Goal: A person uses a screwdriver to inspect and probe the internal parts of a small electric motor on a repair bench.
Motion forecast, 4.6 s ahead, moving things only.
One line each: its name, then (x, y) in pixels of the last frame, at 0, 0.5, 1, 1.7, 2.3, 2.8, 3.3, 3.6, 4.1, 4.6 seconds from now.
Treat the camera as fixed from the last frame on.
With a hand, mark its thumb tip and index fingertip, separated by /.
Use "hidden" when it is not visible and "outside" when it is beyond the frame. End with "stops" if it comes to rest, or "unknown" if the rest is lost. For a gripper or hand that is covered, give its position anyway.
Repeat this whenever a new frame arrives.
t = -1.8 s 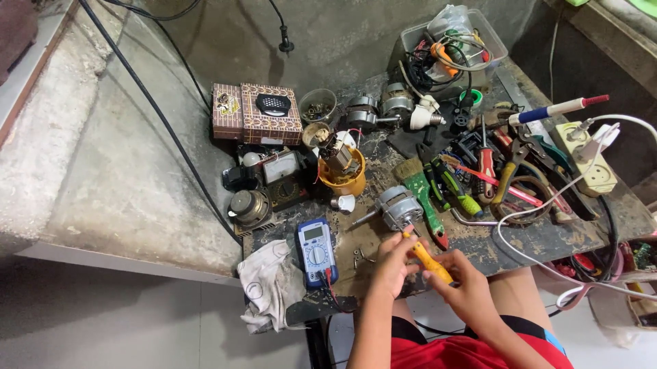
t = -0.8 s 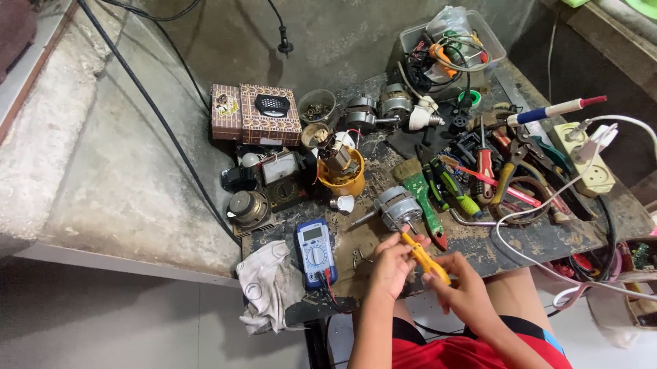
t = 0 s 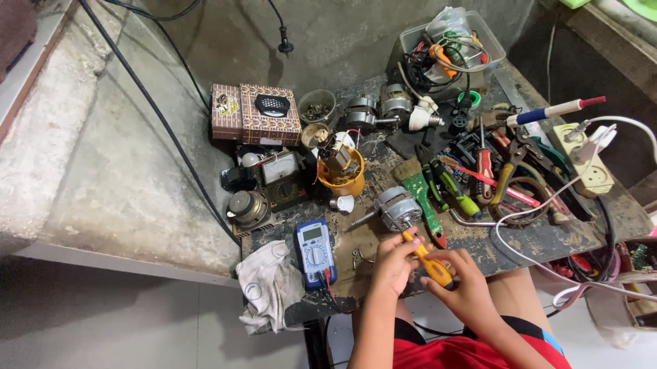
left hand: (420, 240)/(418, 228) (421, 241)/(414, 228) (421, 239)/(414, 230) (414, 241)/(414, 226) (412, 243)/(414, 228) (413, 244)/(414, 226) (412, 244)/(410, 227) (420, 240)/(414, 229) (420, 237)/(419, 231) (413, 227)/(416, 231)
right hand: (424, 280)/(428, 261) (423, 279)/(430, 265) (425, 278)/(430, 261) (430, 268)/(430, 258) (433, 265)/(430, 262) (429, 266)/(431, 259) (432, 265)/(430, 261) (425, 276)/(430, 260) (437, 276)/(424, 259) (436, 276)/(424, 258)

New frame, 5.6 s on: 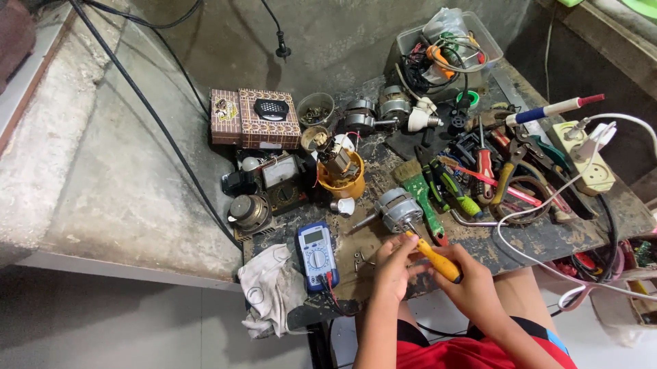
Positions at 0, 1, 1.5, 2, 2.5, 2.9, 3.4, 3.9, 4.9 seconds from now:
left hand: (415, 238)/(410, 238) (410, 235)/(413, 229) (412, 245)/(409, 223) (411, 244)/(407, 226) (412, 244)/(409, 225) (415, 238)/(410, 230) (419, 237)/(414, 231) (417, 237)/(413, 237) (408, 240)/(408, 232)
right hand: (432, 272)/(435, 254) (432, 269)/(432, 255) (431, 265)/(427, 259) (430, 268)/(427, 253) (427, 272)/(430, 249) (428, 276)/(422, 260) (437, 274)/(428, 253) (436, 273)/(429, 257) (433, 271)/(435, 254)

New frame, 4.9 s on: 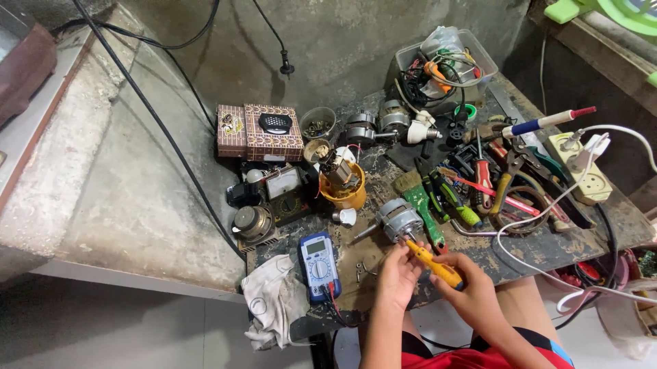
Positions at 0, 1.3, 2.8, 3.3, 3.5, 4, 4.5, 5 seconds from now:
yellow-handled screwdriver: (425, 257) (426, 257) (430, 256) (408, 270) (400, 275) (380, 288) (416, 265) (421, 262)
right hand: (434, 279)/(436, 262) (442, 284)/(427, 272) (437, 277)/(434, 262) unknown

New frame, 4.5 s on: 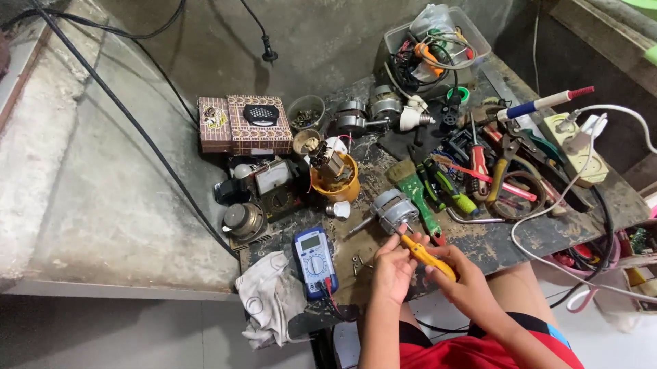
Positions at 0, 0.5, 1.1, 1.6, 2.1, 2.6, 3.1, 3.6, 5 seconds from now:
left hand: (410, 250)/(404, 227) (413, 245)/(408, 222) (414, 239)/(410, 222) (405, 239)/(402, 225) (379, 211)/(378, 205) (383, 207)/(384, 210) (382, 205)/(383, 208) (382, 205)/(382, 207) (386, 210)/(389, 217)
right hand: (429, 270)/(427, 256) (433, 265)/(433, 253) (434, 267)/(435, 256) (435, 265)/(432, 251) (437, 264)/(435, 246) (440, 260)/(435, 250) (438, 258)/(426, 260) (433, 262)/(427, 254) (445, 258)/(434, 271)

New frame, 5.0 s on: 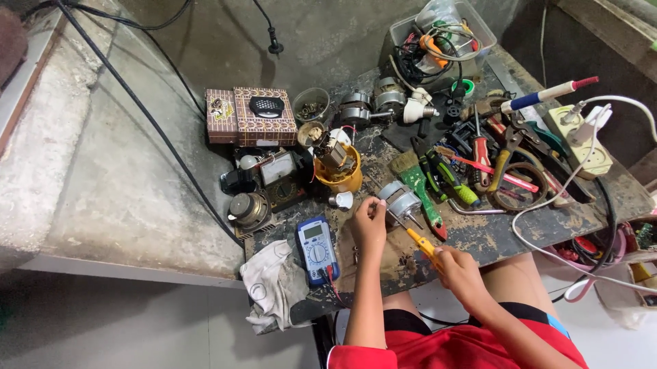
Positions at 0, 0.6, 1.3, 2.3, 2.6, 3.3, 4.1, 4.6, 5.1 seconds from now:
left hand: (381, 204)/(385, 210) (376, 204)/(381, 203) (378, 202)/(379, 203) (378, 206)/(379, 202) (382, 213)/(381, 205) (386, 219)/(380, 206) (386, 216)/(380, 205) (383, 214)/(379, 203) (380, 214)/(377, 202)
right hand: (439, 249)/(429, 263) (427, 251)/(429, 249) (423, 256)/(419, 252) (415, 252)/(419, 242) (421, 248)/(427, 231) (415, 242)/(409, 237) (414, 243)/(408, 237) (414, 242)/(404, 237) (404, 254)/(411, 240)

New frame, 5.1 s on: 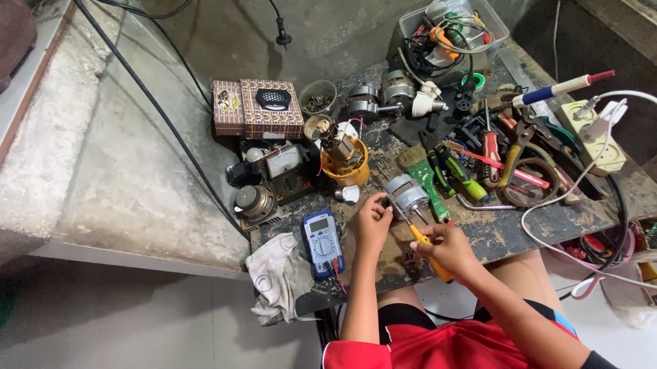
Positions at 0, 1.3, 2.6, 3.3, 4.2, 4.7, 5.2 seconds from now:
yellow-handled screwdriver: (422, 241) (427, 233) (420, 242) (420, 240) (416, 239) (418, 236) (402, 243)
left hand: (386, 209)/(383, 196) (407, 211)/(379, 199) (408, 219)/(389, 213) (413, 222)/(412, 226) (405, 233)/(404, 213) (404, 232)/(403, 212) (393, 227)/(395, 211)
right hand: (410, 249)/(417, 235) (433, 250)/(441, 237) (432, 272)/(422, 246) (435, 268)/(416, 252) (422, 262)/(429, 249) (421, 264)/(426, 239) (419, 276)/(412, 242)

